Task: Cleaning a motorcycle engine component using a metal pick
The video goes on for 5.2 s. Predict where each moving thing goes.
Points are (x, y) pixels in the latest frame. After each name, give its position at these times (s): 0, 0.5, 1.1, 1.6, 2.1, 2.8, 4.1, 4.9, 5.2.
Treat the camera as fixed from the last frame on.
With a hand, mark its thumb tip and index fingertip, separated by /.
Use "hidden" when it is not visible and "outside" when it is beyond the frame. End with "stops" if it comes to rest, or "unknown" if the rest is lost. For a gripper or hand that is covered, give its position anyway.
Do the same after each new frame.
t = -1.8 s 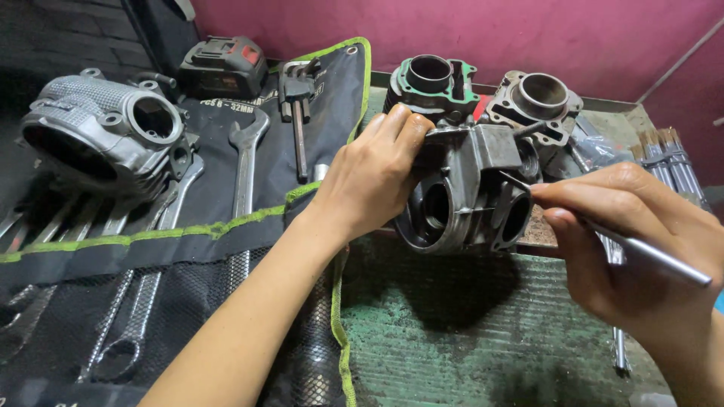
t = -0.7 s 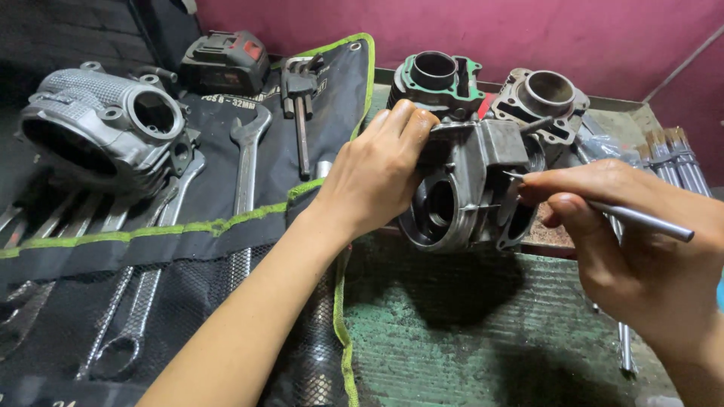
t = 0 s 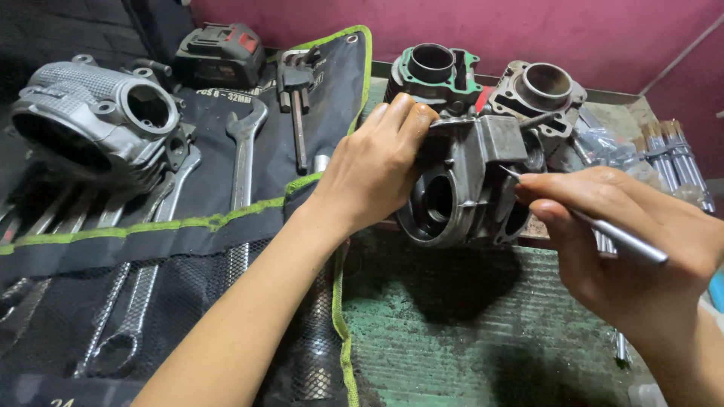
thin silver-handled brush pick: (579, 214) (623, 191) (626, 220) (624, 216) (614, 223) (621, 225) (594, 218) (591, 193) (573, 216)
right hand: (541, 195)/(527, 186) (609, 174)/(567, 179) (587, 204)/(573, 184) (582, 206)/(571, 186) (583, 212)/(555, 192) (575, 214)/(563, 192) (556, 212)/(543, 188) (546, 171)/(534, 171) (529, 195)/(524, 186)

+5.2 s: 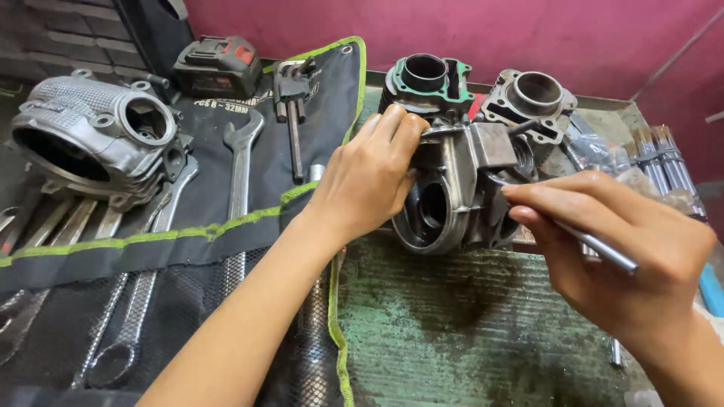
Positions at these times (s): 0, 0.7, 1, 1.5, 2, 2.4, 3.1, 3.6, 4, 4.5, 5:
thin silver-handled brush pick: (559, 223) (598, 210) (592, 213) (587, 202) (616, 217) (586, 227) (593, 214) (611, 224) (615, 217) (612, 235) (606, 238)
right hand: (516, 202)/(512, 193) (558, 188)/(546, 188) (571, 214)/(560, 195) (562, 186)/(567, 186) (602, 212)/(593, 199) (566, 226)/(556, 203) (574, 207)/(562, 196) (625, 240)/(601, 215) (638, 210)/(604, 209) (634, 251)/(588, 225) (641, 253)/(584, 233)

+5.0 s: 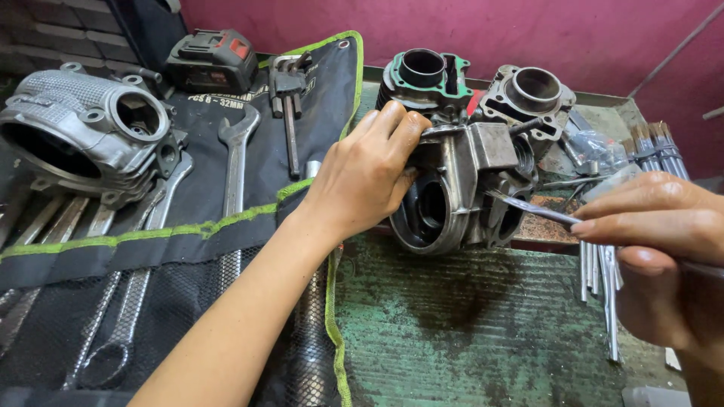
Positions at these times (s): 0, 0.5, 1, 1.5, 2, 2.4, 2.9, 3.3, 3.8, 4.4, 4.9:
thin silver-handled brush pick: (609, 235) (614, 228) (605, 223) (609, 248) (610, 243) (611, 246) (612, 199) (606, 227) (611, 235) (613, 233) (607, 238)
right hand: (645, 251)/(586, 230) (604, 239)/(578, 213) (638, 243)/(581, 221) (600, 265)/(576, 228) (616, 272)/(577, 229) (607, 260)/(578, 226) (657, 202)/(605, 202) (647, 242)/(584, 225) (624, 247)/(583, 224) (629, 245)/(584, 222) (598, 242)/(568, 220)

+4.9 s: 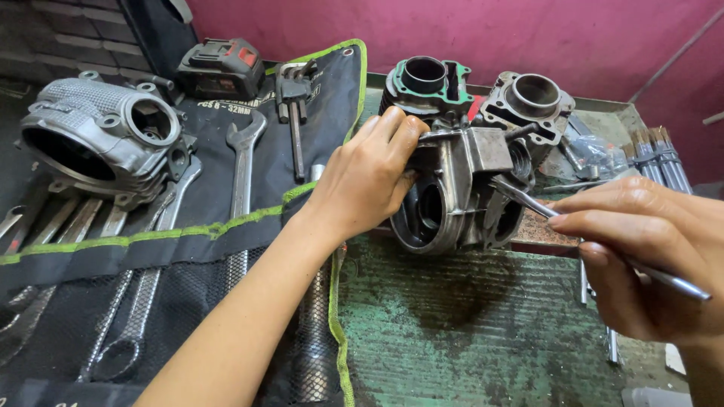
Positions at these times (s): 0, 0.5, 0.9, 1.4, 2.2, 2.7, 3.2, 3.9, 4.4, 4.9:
thin silver-handled brush pick: (597, 239) (589, 247) (542, 255) (569, 254) (540, 262) (555, 242) (550, 246) (547, 247) (536, 247) (534, 246)
left hand: (403, 176)/(419, 134) (395, 173)/(417, 134) (395, 171)/(414, 133) (390, 167)/(411, 130) (388, 166)/(406, 131) stops
right hand: (588, 241)/(561, 221) (580, 257)/(549, 237) (536, 272)/(516, 242) (580, 268)/(552, 237) (543, 288)/(518, 254) (553, 244)/(534, 224) (553, 243)/(525, 233) (546, 243)/(520, 228) (538, 239)/(511, 235) (529, 247)/(510, 231)

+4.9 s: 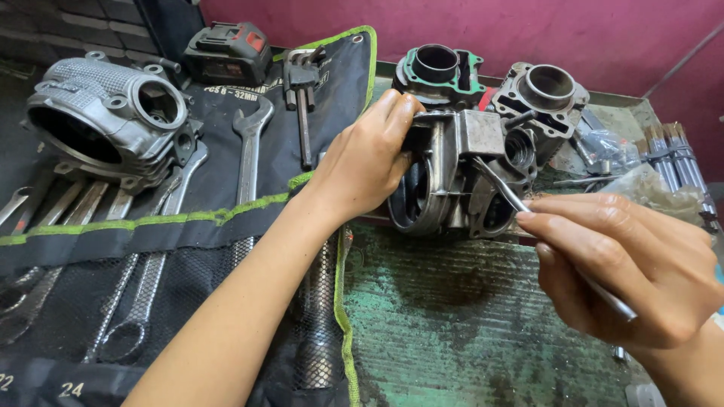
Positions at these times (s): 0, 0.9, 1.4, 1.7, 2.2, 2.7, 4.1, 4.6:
thin silver-handled brush pick: (550, 235) (567, 227) (579, 232) (574, 233) (580, 230) (579, 223) (576, 212) (581, 211)
right hand: (544, 236)/(524, 220) (561, 218)/(537, 203) (572, 240)/(550, 211) (557, 228)/(543, 209) (566, 234)/(555, 210) (559, 223)/(550, 204) (561, 208)/(541, 190) (565, 202)/(547, 183)

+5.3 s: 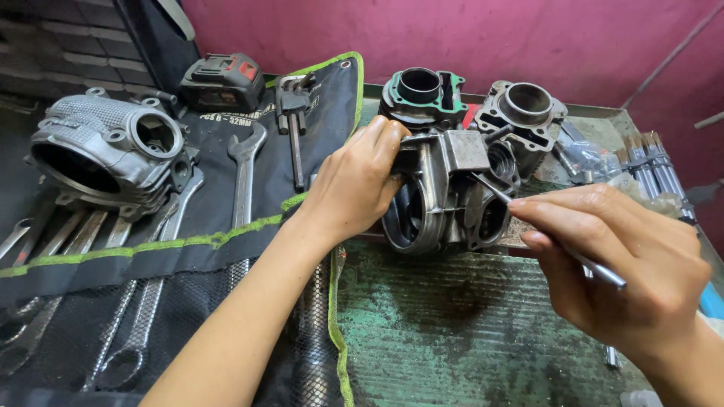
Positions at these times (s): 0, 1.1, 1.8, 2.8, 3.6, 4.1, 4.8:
thin silver-handled brush pick: (545, 228) (558, 229) (549, 238) (557, 241) (561, 239) (552, 247) (565, 249)
left hand: (387, 177)/(402, 141) (391, 179)/(405, 142) (392, 181)/(406, 144) (388, 185)/(403, 146) (400, 187)/(411, 151) stops
right hand: (531, 225)/(518, 208) (539, 226)/(530, 206) (533, 232)/(516, 219) (541, 235)/(526, 223) (543, 234)/(527, 217) (528, 242)/(516, 225) (541, 247)/(528, 229)

